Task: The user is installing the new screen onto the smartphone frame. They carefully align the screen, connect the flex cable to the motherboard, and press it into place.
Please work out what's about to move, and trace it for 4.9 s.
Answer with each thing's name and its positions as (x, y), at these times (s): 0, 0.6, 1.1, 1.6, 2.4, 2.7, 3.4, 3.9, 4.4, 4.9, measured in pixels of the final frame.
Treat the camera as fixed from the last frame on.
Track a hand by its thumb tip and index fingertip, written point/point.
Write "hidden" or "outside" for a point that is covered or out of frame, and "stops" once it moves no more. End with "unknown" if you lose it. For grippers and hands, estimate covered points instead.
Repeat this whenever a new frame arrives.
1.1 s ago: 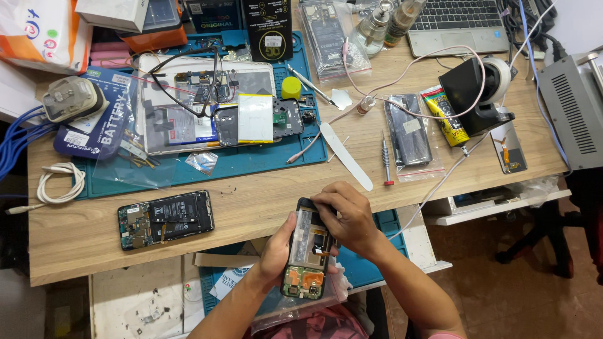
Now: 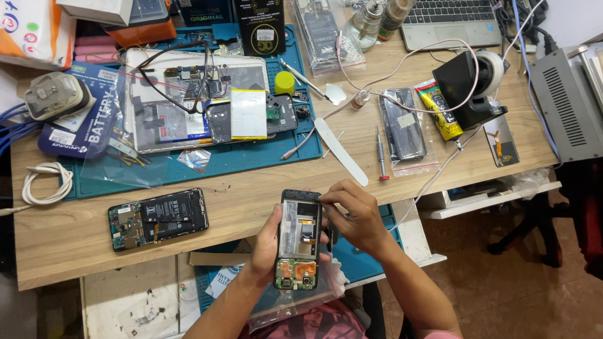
opened smartphone frame with orange-covered motherboard: (299, 239) (305, 242) (303, 241) (279, 230) (284, 231) (285, 232) (285, 239) (285, 240) (287, 242) (290, 242)
silver precision craft knife: (305, 82) (305, 82) (305, 82) (305, 82) (301, 75) (309, 69) (335, 199) (333, 197) (336, 205) (324, 228)
left hand: (280, 210)/(319, 210) (288, 221)/(323, 225) (283, 217)/(321, 219) (251, 209)/(286, 192) (257, 207)/(284, 186) (258, 208)/(276, 182) (265, 210)/(291, 189) (265, 211)/(291, 190) (268, 215)/(293, 195) (270, 214)/(293, 194)
right hand: (325, 207)/(322, 204) (329, 216)/(321, 207) (326, 209)/(324, 206) (361, 158)/(360, 156) (326, 101)/(318, 95) (328, 93)/(328, 95) (309, 207)/(306, 201) (307, 206)/(308, 203) (307, 209)/(308, 209) (309, 239)/(307, 223)

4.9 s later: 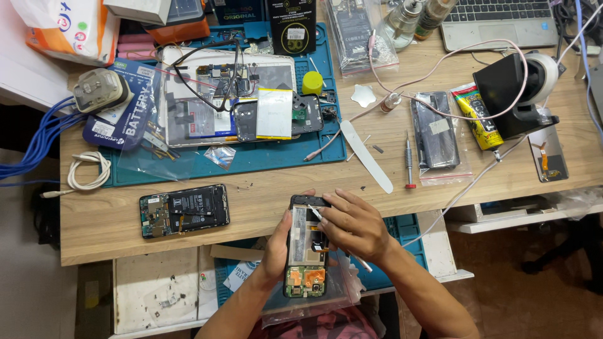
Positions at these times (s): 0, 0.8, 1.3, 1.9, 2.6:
opened smartphone frame with orange-covered motherboard: (307, 247) (310, 249) (314, 249) (316, 252) (319, 254)
silver precision craft knife: (343, 241) (365, 229) (359, 245) (361, 268) (409, 255)
left hand: (290, 217)/(314, 198) (296, 221)/(319, 202) (299, 221)/(322, 200) (300, 223)/(323, 201) (309, 251)/(343, 238)
right hand: (327, 247)/(325, 231) (331, 225)/(334, 223) (329, 234)/(335, 232) (335, 245)/(339, 242) (372, 255)/(373, 245)

